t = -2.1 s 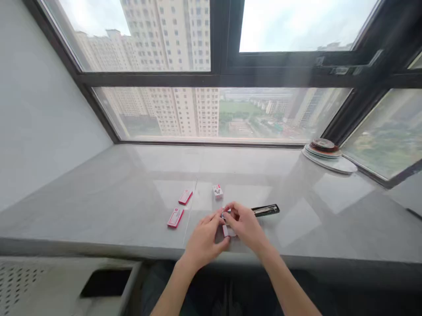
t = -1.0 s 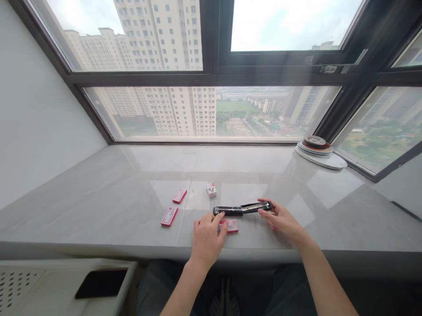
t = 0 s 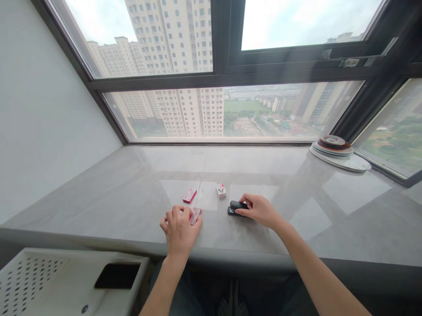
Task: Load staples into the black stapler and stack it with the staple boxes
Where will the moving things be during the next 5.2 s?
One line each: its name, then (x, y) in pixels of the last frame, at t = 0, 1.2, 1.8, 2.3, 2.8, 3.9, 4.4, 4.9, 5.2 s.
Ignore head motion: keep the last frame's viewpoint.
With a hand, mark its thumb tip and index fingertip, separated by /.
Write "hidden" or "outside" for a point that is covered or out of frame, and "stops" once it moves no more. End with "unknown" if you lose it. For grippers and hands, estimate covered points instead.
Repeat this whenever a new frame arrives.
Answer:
black stapler: (238, 208) (227, 212) (187, 205) (189, 205) (189, 205) (189, 205) (189, 205) (189, 205) (204, 196)
pink staple box: (195, 215) hidden hidden (179, 213) stops
pink staple box: (190, 196) (209, 200) hidden hidden (176, 197) stops
small white staple box: (221, 190) (219, 200) (181, 196) stops
left hand: (196, 216)/(194, 216) (219, 212)/(222, 200) (178, 205)/(184, 196) (174, 210)/(182, 203) (235, 221)/(233, 203) (236, 220)/(235, 202) (234, 223)/(235, 205) (226, 228)/(232, 216) (221, 230)/(224, 235)
right hand: (238, 210)/(244, 207) (226, 209)/(224, 208) (185, 204)/(186, 202) (242, 207)/(243, 197) (246, 219)/(247, 203) (246, 219)/(247, 203) (246, 219)/(247, 203) (184, 204)/(198, 186) (208, 203)/(202, 191)

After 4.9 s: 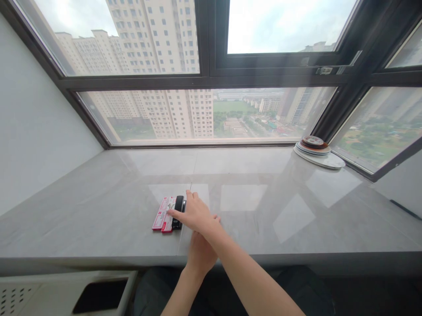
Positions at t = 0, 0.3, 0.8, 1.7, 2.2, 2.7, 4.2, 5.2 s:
black stapler: (179, 211) (195, 202) (227, 204) (243, 206) (243, 206) (243, 206) (243, 206) (244, 212)
pink staple box: (167, 223) (167, 223) (167, 223) (198, 232) (239, 224) (234, 226) (246, 229) (242, 228)
left hand: (218, 234)/(224, 221) (212, 238)/(216, 241) (221, 227)/(228, 214) (196, 239)/(200, 226) (235, 233)/(235, 215) (231, 232)/(231, 213) (223, 216)/(220, 208) (226, 223)/(224, 216)
right hand: (174, 213)/(188, 193) (199, 210)/(192, 197) (224, 202)/(223, 197) (246, 232)/(246, 224) (246, 221)/(250, 230) (240, 225)/(240, 227) (245, 227)/(243, 223) (238, 220)/(237, 220)

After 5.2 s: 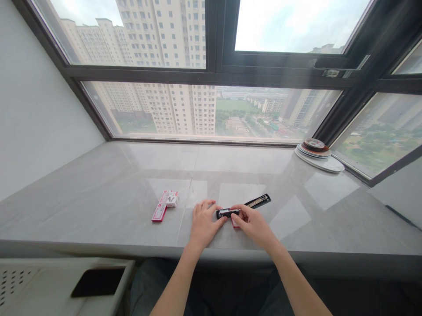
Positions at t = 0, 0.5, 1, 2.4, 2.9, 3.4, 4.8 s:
black stapler: (243, 208) (233, 207) (243, 204) (231, 213) stops
pink staple box: (159, 212) (159, 212) (159, 212) (164, 219) (219, 217) (224, 219) (224, 219)
left hand: (225, 218)/(223, 211) (225, 218)/(223, 210) (222, 221)/(238, 214) (169, 222)/(163, 208) (220, 228)/(221, 209) (216, 215)/(216, 196) (184, 197)/(184, 194)
right hand: (236, 216)/(235, 216) (239, 207)/(238, 204) (245, 204)/(247, 202) (243, 211)/(240, 202) (238, 213)/(235, 211) (239, 214)/(237, 211) (236, 222)/(239, 208)

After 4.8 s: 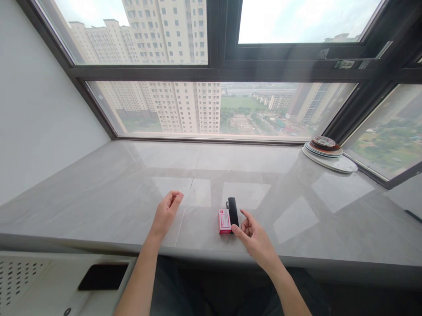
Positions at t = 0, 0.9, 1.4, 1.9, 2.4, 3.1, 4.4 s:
black stapler: (233, 213) (234, 213) (303, 204) (312, 205) stops
pink staple box: (225, 229) (227, 229) (270, 222) (303, 216) stops
pink staple box: (224, 220) (227, 224) (267, 218) (303, 213) stops
pink staple box: hidden (226, 217) (298, 211) (305, 209) stops
small white staple box: hidden (224, 201) (286, 194) (295, 195) stops
left hand: (183, 197)/(183, 194) (224, 202)/(221, 196) (293, 196)/(273, 185) (280, 202)/(272, 194) (218, 221)/(214, 202) unknown
right hand: (235, 225)/(240, 210) (231, 233)/(228, 217) (300, 223)/(296, 217) (318, 214)/(324, 202) (241, 216)/(244, 200) (239, 218)/(243, 201) (239, 222)/(244, 205)

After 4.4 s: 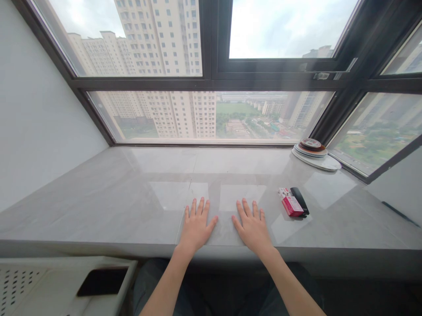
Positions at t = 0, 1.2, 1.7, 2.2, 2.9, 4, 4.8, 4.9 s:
black stapler: (300, 201) (291, 201) (221, 200) (235, 207) (232, 209) (221, 205) (237, 204) (237, 204)
pink staple box: (292, 211) (283, 211) (244, 210) (204, 209) (204, 209) (222, 226) (221, 226) (225, 224)
pink staple box: (293, 208) (283, 208) (236, 201) (188, 195) (182, 191) stops
pink staple box: (294, 204) (285, 204) (208, 204) (186, 191) (173, 206) (169, 209) stops
small white staple box: (284, 192) (276, 192) (209, 192) stops
left hand: (215, 218)/(211, 202) (215, 216)/(210, 200) (215, 203)/(204, 191) (191, 194)/(184, 186) (181, 205)/(179, 203) (221, 233)/(224, 216) (217, 232)/(219, 221) (215, 231)/(218, 222)
right hand: (235, 218)/(238, 202) (286, 196)/(285, 202) (222, 196)/(220, 199) (235, 201)/(233, 205) (230, 204)/(235, 197) (218, 201)/(219, 199) (227, 219)/(230, 227) (232, 218)/(235, 226)

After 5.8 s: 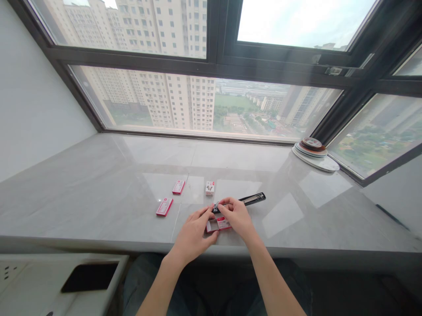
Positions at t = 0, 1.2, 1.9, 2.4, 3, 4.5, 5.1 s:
black stapler: (240, 203) (240, 203) (224, 203) (229, 205) (231, 207) (175, 195) (177, 195)
pink staple box: (219, 225) (224, 226) (226, 225) (188, 210) (186, 201) hidden (166, 203)
pink staple box: (179, 186) (179, 186) (179, 186) (179, 186) (182, 186) hidden (164, 187)
small white staple box: (210, 187) (210, 187) (210, 187) (210, 187) (210, 187) (169, 186) (171, 187)
left hand: (215, 232)/(219, 216) (216, 217)/(217, 223) (226, 222)/(224, 211) (191, 211)/(188, 208) (189, 199)/(184, 182) (168, 196)/(175, 187) (215, 213)/(219, 201)
right hand: (219, 205)/(219, 206) (244, 219)/(248, 225) (227, 206)/(226, 200) (233, 208)/(232, 203) (234, 211)/(232, 203) (176, 197)/(172, 197) (238, 210)/(235, 197)

